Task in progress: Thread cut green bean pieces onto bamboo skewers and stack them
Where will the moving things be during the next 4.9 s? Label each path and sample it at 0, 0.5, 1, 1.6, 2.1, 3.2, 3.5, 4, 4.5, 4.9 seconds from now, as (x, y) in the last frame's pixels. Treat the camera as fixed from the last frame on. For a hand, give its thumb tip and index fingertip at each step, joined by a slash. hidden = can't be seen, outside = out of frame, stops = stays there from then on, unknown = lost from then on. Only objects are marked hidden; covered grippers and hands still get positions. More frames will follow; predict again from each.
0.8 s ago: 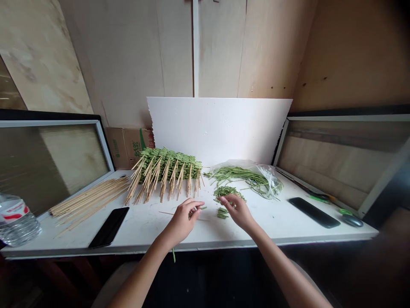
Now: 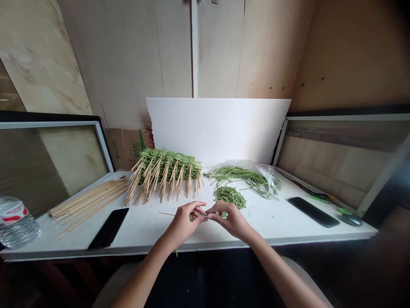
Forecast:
left hand: (208, 217)/(207, 205) (205, 212)/(209, 215) (198, 211)/(203, 220) (197, 206)/(203, 207) (205, 214)/(207, 205) (201, 208)/(203, 215) (202, 208)/(203, 214) (204, 214)/(208, 204) (205, 213)/(208, 213) (200, 221)/(209, 230)
right hand: (209, 216)/(206, 213) (210, 211)/(209, 214) (210, 213)/(210, 216) (220, 206)/(220, 209) (209, 210)/(208, 210) (217, 202)/(215, 203) (221, 209)/(221, 210) (212, 211)/(209, 206) (208, 214)/(208, 213) (209, 215)/(210, 223)

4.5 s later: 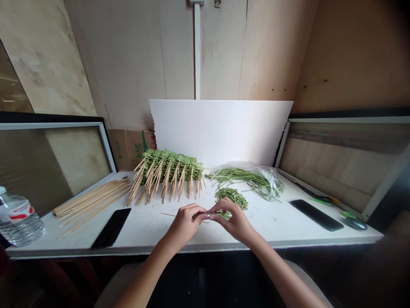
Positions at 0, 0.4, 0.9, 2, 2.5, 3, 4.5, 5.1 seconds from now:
long green bean: (196, 216) (201, 223) (202, 222) (195, 217) (197, 216) (202, 212) (197, 213) (204, 214)
left hand: (207, 215)/(210, 214) (202, 222)/(211, 232) (204, 222)/(207, 232) (205, 210)/(204, 223) (204, 213)/(211, 211) (207, 213)/(209, 213) (202, 211)/(206, 212) (209, 216)/(213, 210)
right hand: (211, 216)/(210, 214) (211, 216)/(212, 224) (213, 220)/(213, 224) (225, 206)/(224, 207) (222, 202)/(219, 205) (213, 213)/(212, 211) (224, 207)/(225, 211) (214, 211)/(212, 214)

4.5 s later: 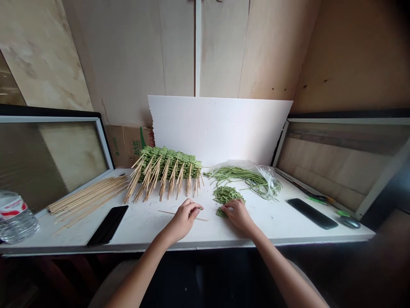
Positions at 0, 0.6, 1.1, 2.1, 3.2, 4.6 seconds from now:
long green bean: (195, 210) (202, 211) (206, 214) (194, 210) (196, 211) (203, 210)
left hand: (200, 208)/(204, 210) (208, 214)/(211, 208) (207, 213)/(210, 216) (203, 206)/(203, 211) (205, 209)/(205, 215) (207, 211)/(206, 211)
right hand: (222, 205)/(223, 209) (212, 209)/(210, 211) (212, 210)/(210, 215) (221, 204)/(222, 209) (227, 212)/(230, 208) (208, 210)/(207, 210)

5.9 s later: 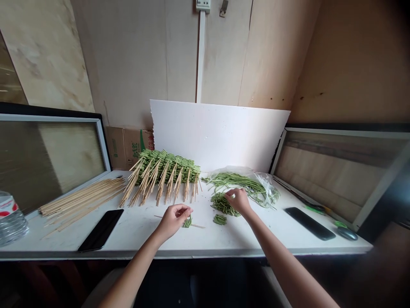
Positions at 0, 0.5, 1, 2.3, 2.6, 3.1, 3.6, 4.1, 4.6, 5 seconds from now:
bamboo skewer with green bean pieces: (181, 222) (181, 222) (182, 222) (212, 202) (212, 202) (212, 204) (211, 204) (215, 206) (217, 208) (204, 197)
cut green bean piece: (190, 210) (196, 215) (207, 207) (229, 197) (229, 198) (230, 201) (227, 201) (227, 202) (220, 208) (206, 197)
left hand: (193, 210)/(193, 213) (196, 212)/(194, 212) (178, 218)/(180, 217) (185, 207)/(187, 211) (185, 208)/(188, 212) (184, 209)/(188, 212) (183, 208)/(189, 210) (185, 214)/(195, 214) (191, 216)/(201, 218) (183, 206)/(186, 207)
right hand: (226, 195)/(225, 197) (208, 207)/(204, 209) (208, 208)/(206, 211) (231, 197)/(226, 197) (232, 196)/(227, 198) (231, 198)/(228, 201) (231, 198)/(227, 198) (233, 198)/(229, 199) (222, 206)/(219, 207) (221, 211)/(222, 213)

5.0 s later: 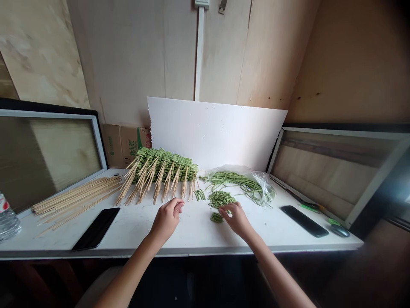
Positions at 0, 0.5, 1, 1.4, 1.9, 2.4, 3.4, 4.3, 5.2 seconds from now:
bamboo skewer with green bean pieces: (201, 194) (204, 198) (210, 202) (211, 203) (211, 204) (211, 205) (205, 200) (208, 203) (210, 204)
cut green bean piece: (203, 194) (206, 199) (211, 202) (212, 203) (212, 204) (211, 205) (205, 200) (208, 203) (209, 204)
cut green bean piece: hidden (222, 213) (231, 196) (228, 199) (228, 200) (225, 202) (207, 200) (210, 203) (212, 204)
cut green bean piece: hidden hidden hidden hidden hidden hidden (220, 215) (230, 197) (227, 201)
left hand: (180, 203)/(184, 205) (183, 206)/(186, 208) (186, 208)/(189, 210) (188, 209)/(191, 211) (187, 210)/(190, 213) (183, 212)/(190, 214) (180, 207)/(185, 208) (184, 207)/(187, 210) (186, 209)/(189, 212)
right hand: (218, 209)/(219, 210) (219, 210)/(221, 211) (234, 194)/(228, 194) (231, 195)/(227, 196) (232, 195)/(228, 198) (229, 196)/(225, 199) (221, 214)/(219, 217) (230, 197)/(227, 195) (229, 198)/(225, 198)

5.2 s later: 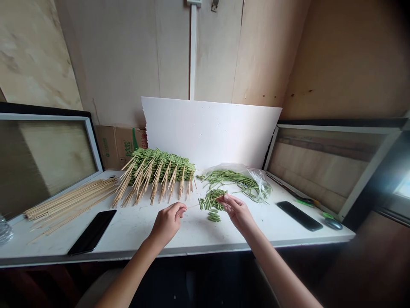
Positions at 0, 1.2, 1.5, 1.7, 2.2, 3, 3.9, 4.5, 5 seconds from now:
bamboo skewer with green bean pieces: (207, 203) (207, 204) (199, 196) (201, 198) (200, 196) (204, 199) (205, 201) stops
cut green bean piece: (206, 203) (208, 204) (199, 196) (201, 198) (200, 196) (204, 199) (205, 201) stops
cut green bean piece: (209, 203) (210, 204) (202, 195) (202, 197) (201, 196) (206, 199) (207, 201) stops
cut green bean piece: (224, 199) (213, 204) (204, 194) (205, 197) (204, 196) (209, 199) (210, 200) stops
cut green bean piece: hidden hidden hidden (216, 211) (218, 201) (224, 194) (223, 197) (221, 198) (214, 202)
left hand: (183, 209)/(186, 212) (179, 212)/(188, 211) (175, 204)/(180, 205) (176, 205)/(181, 206) (175, 204)/(180, 206) (177, 206)/(182, 208) (179, 207)/(184, 208) (176, 209)/(184, 210) (175, 212)/(187, 211)
right hand: (225, 196)/(222, 196) (215, 202)/(213, 201) (215, 204)/(213, 204) (217, 208)/(213, 209) (217, 199)/(215, 200) (227, 194)/(223, 192) (225, 193)/(221, 196) (224, 194)/(220, 197) (215, 201)/(213, 203)

